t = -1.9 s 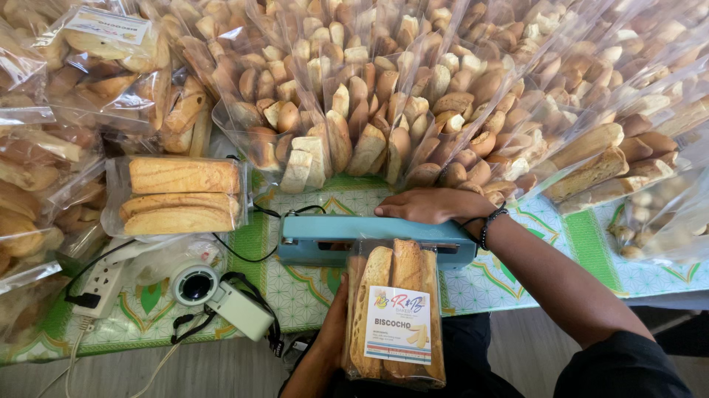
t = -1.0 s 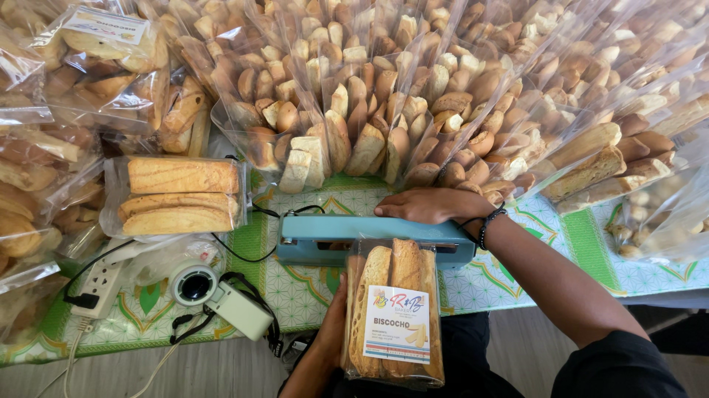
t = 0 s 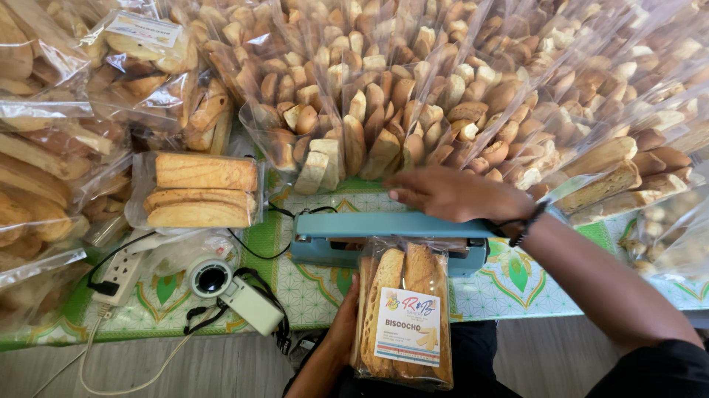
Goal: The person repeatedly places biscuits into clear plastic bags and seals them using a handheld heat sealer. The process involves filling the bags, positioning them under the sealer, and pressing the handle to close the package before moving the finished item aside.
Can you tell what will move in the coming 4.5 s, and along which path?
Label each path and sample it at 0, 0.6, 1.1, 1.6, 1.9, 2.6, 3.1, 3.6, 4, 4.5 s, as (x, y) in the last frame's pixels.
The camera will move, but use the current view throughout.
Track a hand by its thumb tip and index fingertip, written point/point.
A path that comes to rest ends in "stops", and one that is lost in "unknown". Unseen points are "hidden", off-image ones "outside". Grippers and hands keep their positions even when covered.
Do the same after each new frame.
clear labeled bag of biscuits: (404, 314) (406, 323) (388, 314) (387, 313) (396, 320) (404, 320) (402, 317) (416, 330) (605, 269) (598, 249)
left hand: (354, 278)/(392, 282) (364, 313)/(381, 262) (390, 317)/(383, 311) (345, 290)/(370, 281) (416, 341)/(370, 249) (420, 333)/(362, 245) (416, 331)/(365, 248) (412, 342)/(398, 306) (369, 277)/(363, 258) (410, 252)/(414, 225)
right hand: (392, 195)/(386, 184) (431, 284)/(420, 268) (407, 320)/(398, 305) (432, 321)/(438, 308) (404, 339)/(397, 299) (408, 330)/(403, 300) (413, 322)/(415, 312) (453, 341)/(452, 328) (664, 247)/(665, 252) (658, 239)/(684, 244)

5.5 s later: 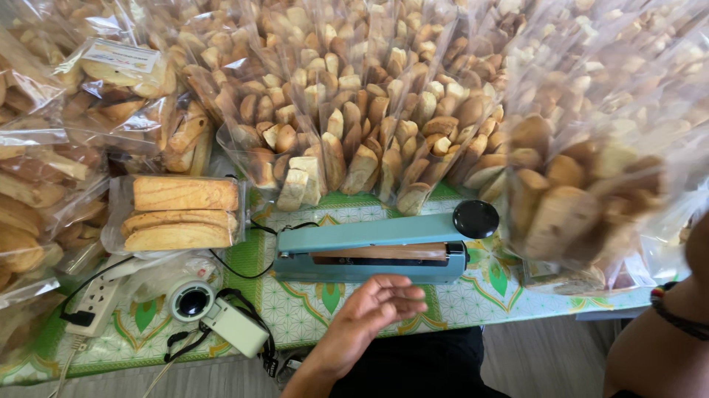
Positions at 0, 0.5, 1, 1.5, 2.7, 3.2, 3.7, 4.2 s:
clear labeled bag of biscuits: (460, 268) (469, 328) (412, 318) (405, 332) (390, 346) (384, 343) (382, 338) (385, 336)
left hand: (397, 309)/(408, 282) outside/(408, 256) (400, 366)/(349, 271) (388, 372)/(375, 307) (363, 323)/(371, 324) (352, 320)/(375, 308) (357, 313)/(365, 312) (358, 312)/(369, 308)

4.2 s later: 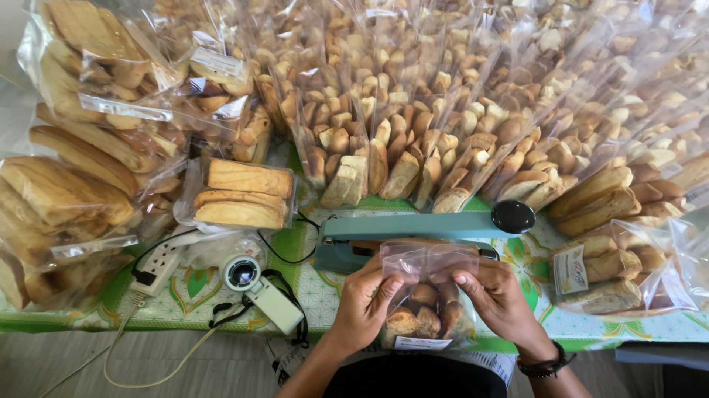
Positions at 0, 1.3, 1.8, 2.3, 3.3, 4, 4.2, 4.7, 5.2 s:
teal heat sealer: (410, 232) (410, 232) (410, 232) (410, 232) (410, 232) (414, 246) stops
clear labeled bag of biscuits: (427, 298) (429, 308) (453, 365) (452, 336) (435, 316) (419, 312) stops
left hand: (403, 277)/(412, 278) (424, 298)/(401, 274) (388, 321)/(422, 281) (398, 302)/(444, 307) (391, 285)/(427, 282) (378, 279)/(407, 275) (379, 278)/(410, 274) stops
right hand: (453, 275)/(440, 276) (436, 304)/(458, 268) (475, 322)/(471, 312) (461, 270)/(460, 256) (505, 184)/(475, 207) (424, 229)/(425, 232) (421, 229)/(421, 231) (423, 231)/(424, 234) (423, 227)/(428, 235)

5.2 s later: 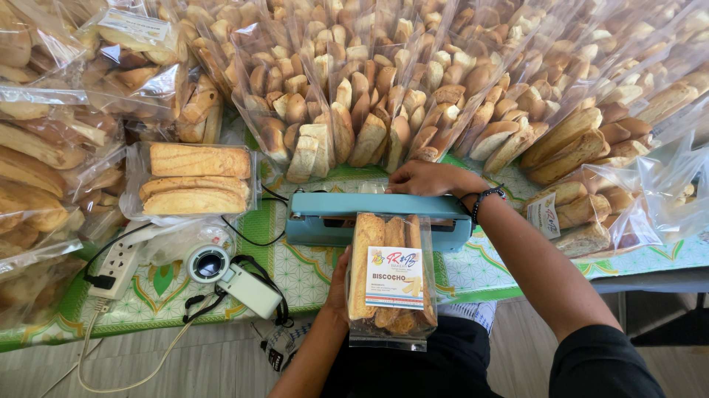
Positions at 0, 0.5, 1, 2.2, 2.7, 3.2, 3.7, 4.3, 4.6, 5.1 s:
clear labeled bag of biscuits: (392, 276) (391, 277) (391, 278) (389, 277) (397, 308) (385, 275) (396, 280) (410, 287) stops
left hand: (348, 247)/(384, 241) (348, 247)/(383, 241) (347, 247)/(384, 242) (346, 248)/(381, 243) (351, 290)/(392, 250) (390, 279)/(385, 262) (376, 274)/(378, 274) (422, 298)/(371, 224) stops
right hand: (388, 190)/(395, 197) (389, 192)/(388, 185) (389, 193)/(386, 184) (386, 188)/(381, 174) (413, 249)/(402, 229) (400, 276)/(395, 268) (434, 279)/(426, 263) (411, 266)/(408, 245) (415, 286)/(424, 278) (412, 282)/(426, 272)

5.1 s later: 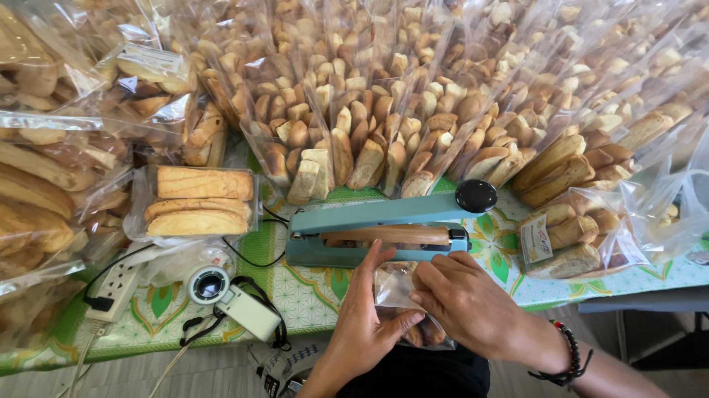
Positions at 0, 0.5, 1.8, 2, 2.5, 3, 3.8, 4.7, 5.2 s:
clear labeled bag of biscuits: (412, 305) (521, 284) (514, 226) stops
clear labeled bag of biscuits: (311, 166) (311, 166) (327, 177) (379, 277) (361, 288) (360, 284) (370, 285) (358, 292) (369, 296)
left hand: (424, 317)/(373, 240) (379, 308)/(343, 249) (225, 68)/(249, 60) (295, 165)/(309, 171) (319, 236)/(331, 191) (352, 334)/(305, 251) (336, 309)/(334, 298) (324, 247)/(312, 243) (327, 283)/(341, 282)
right hand: (414, 298)/(427, 289) (571, 240)/(568, 234) (439, 305)/(440, 203) (407, 312)/(383, 241) (378, 333)/(391, 248) (395, 272)/(394, 223) (396, 245)/(404, 242) (390, 305)/(376, 280) (399, 280)/(400, 290)

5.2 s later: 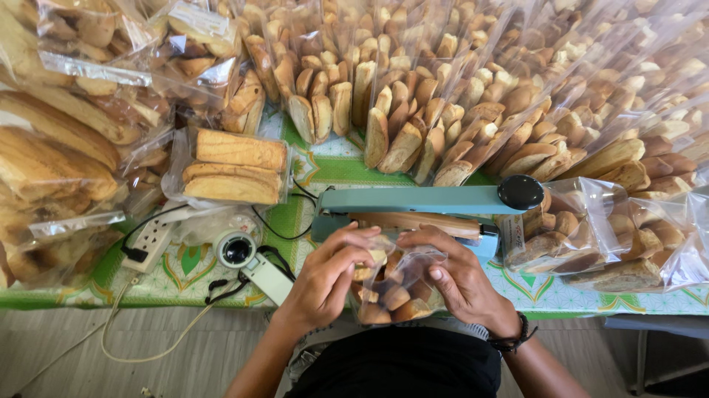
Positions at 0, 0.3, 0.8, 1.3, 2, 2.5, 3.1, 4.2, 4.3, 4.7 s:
clear labeled bag of biscuits: (393, 282) (393, 280) (395, 284) (396, 280) (400, 280) (402, 283) (409, 295) (442, 286) stops
left hand: (352, 264)/(366, 265) (369, 264)/(377, 257) (371, 257)/(380, 253) (375, 251)/(382, 253) (393, 263)/(394, 255) (392, 257)/(357, 242) (390, 279)/(379, 259) (391, 259)/(436, 261) stops
right hand: (427, 269)/(425, 280) (423, 264)/(414, 264) (427, 262)/(410, 253) (418, 263)/(411, 254) (422, 262)/(448, 243) (413, 264)/(444, 232) (421, 295)/(416, 284) (446, 224)/(443, 213) (455, 229)/(444, 209) (450, 225)/(460, 218)

